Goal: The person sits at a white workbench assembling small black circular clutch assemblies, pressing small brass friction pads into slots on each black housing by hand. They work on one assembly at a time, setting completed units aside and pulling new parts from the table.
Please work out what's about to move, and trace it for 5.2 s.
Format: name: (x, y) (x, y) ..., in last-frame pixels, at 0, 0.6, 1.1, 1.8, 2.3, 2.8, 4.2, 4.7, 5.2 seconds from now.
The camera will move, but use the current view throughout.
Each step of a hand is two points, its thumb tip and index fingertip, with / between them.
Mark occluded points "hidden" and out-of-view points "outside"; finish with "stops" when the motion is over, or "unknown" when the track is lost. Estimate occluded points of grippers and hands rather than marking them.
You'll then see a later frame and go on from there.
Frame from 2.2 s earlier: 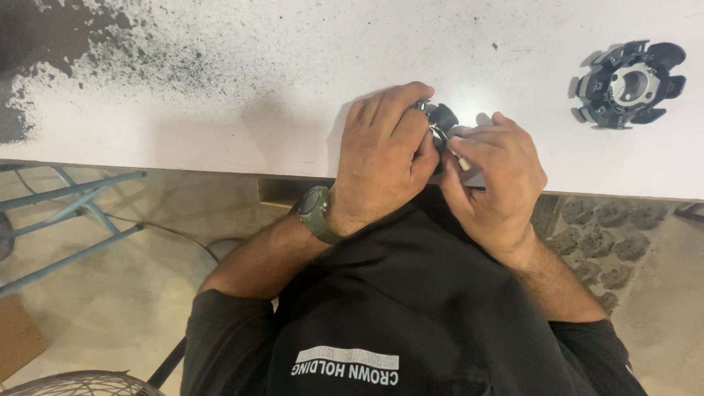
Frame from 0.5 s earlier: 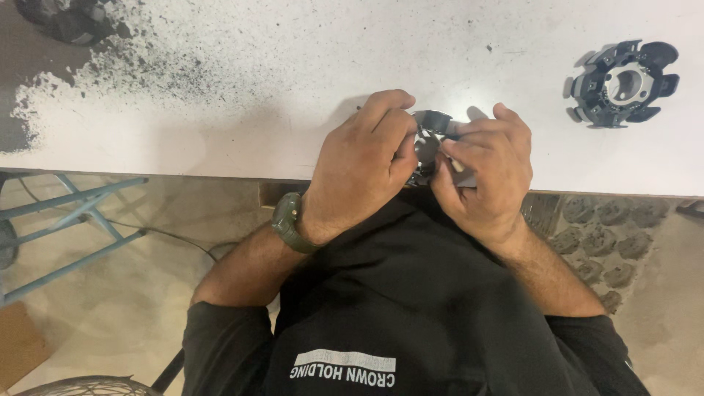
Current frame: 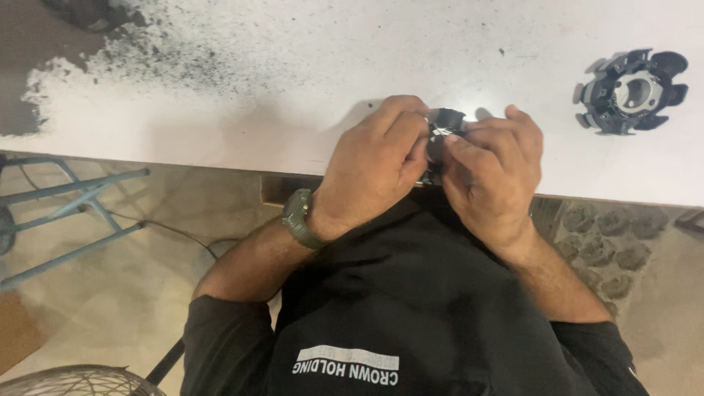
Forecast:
black round clutch housing with metal hub: (439, 143) (591, 110) (616, 106) stops
black round clutch housing with metal hub: (86, 8) outside (417, 127) (436, 150) (448, 152) stops
small blade with cream handle: (535, 139) (622, 109) (648, 142) (479, 158) (487, 161) (474, 173) (477, 171) (484, 158) (481, 157)
left hand: (420, 145)/(418, 136) (167, 23)/outside (428, 173)/(429, 73) (403, 156)/(392, 150) (453, 161)/(462, 142) (442, 158)/(443, 141) (443, 147)/(443, 140) (447, 146)/(445, 114) (435, 157)/(445, 139)
right hand: (452, 149)/(455, 143) (613, 136)/(627, 120) (629, 150)/(667, 140) (466, 152)/(480, 142) (473, 159)/(493, 145) (465, 170)/(477, 163) (467, 164)/(472, 156) (474, 154)/(490, 144) (467, 146)/(482, 134)

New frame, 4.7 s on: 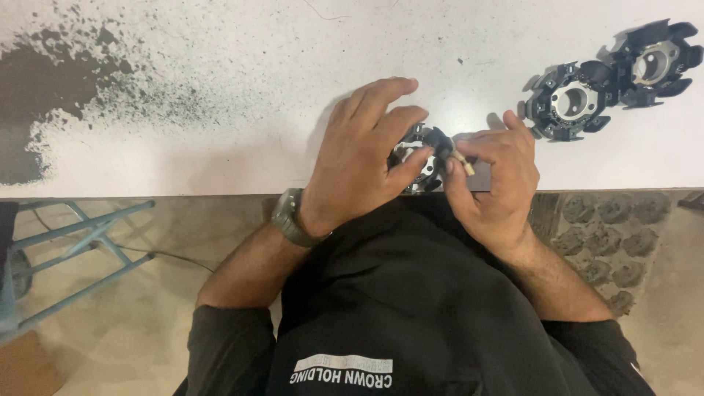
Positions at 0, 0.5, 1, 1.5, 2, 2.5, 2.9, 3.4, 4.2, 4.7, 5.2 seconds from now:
black round clutch housing with metal hub: (571, 101) (571, 101) (571, 101) (571, 101) (571, 101) (571, 101) (571, 101) (571, 101) (687, 52) (633, 90) hidden
black round clutch housing with metal hub: (421, 158) (420, 162) (424, 165) (423, 164) (426, 164) (424, 164) (604, 93) (586, 88) outside (594, 90) hidden
black round clutch housing with metal hub: (653, 64) (653, 64) (653, 64) (653, 64) (653, 64) (653, 64) (653, 64) (653, 64) (696, 44) (601, 91) hidden
small blade with cream handle: (462, 161) (459, 160) (451, 175) (448, 178) (448, 172) (438, 51) stops
left hand: (425, 153)/(418, 123) (415, 164)/(421, 146) (411, 157)/(410, 143) (403, 162)/(401, 154) (403, 163)/(403, 154) (325, 134)/(320, 123) (328, 132)/(319, 111) (327, 133)/(319, 108) (328, 136)/(319, 115) (315, 139)/(309, 119) (318, 136)/(313, 116)
right hand: (453, 158)/(466, 147) (446, 151)/(456, 139) (439, 166)/(448, 160) (437, 169)/(444, 164) (442, 165)/(447, 158) (410, 206)/(430, 177) (534, 131)/(586, 116) (529, 130)/(569, 108) (599, 83)/(665, 63) (535, 124)/(587, 102) outside

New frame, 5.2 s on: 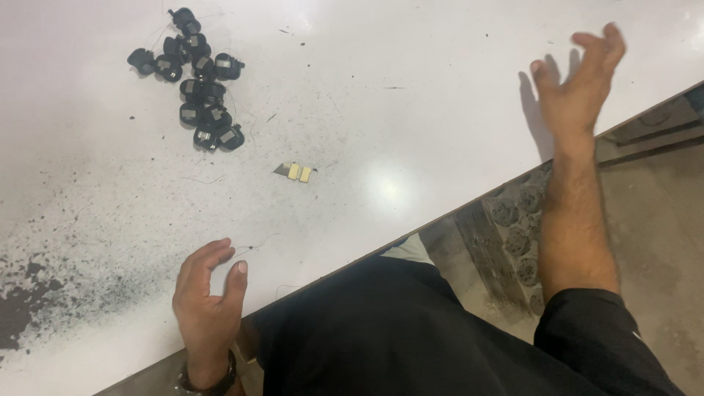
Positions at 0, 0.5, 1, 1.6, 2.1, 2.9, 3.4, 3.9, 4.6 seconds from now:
small blade with cream handle: (296, 173) (296, 173) (304, 183) (364, 165) (368, 169) (361, 219) (373, 205) (373, 199) (335, 224)
bunch of small black parts: (209, 114) (209, 114) (209, 114) (273, 181) (281, 159) (287, 230) stops
small black part with metal insert: hidden hidden hidden hidden hidden (301, 248) (289, 260) (285, 253) (305, 252)
small grey part with metal insert: hidden hidden hidden (238, 131) (238, 131) (238, 131) (238, 131) (288, 221) (306, 223)
left hand: (240, 265)/(230, 251) (282, 228)/(250, 197) (263, 166)/(226, 131) (303, 193)/(295, 168) (326, 179)/(306, 145) (322, 260)/(291, 242) (286, 265)/(286, 247) (278, 253)/(286, 237) (296, 241)/(287, 226)
right hand: (534, 57)/(570, 22) (362, 161)/(359, 145) (323, 185)/(318, 174) (369, 173)/(365, 171) (375, 173)/(369, 173) (368, 222)/(374, 207) (385, 210)/(391, 200) (395, 199)/(386, 198) (340, 261)/(334, 233)

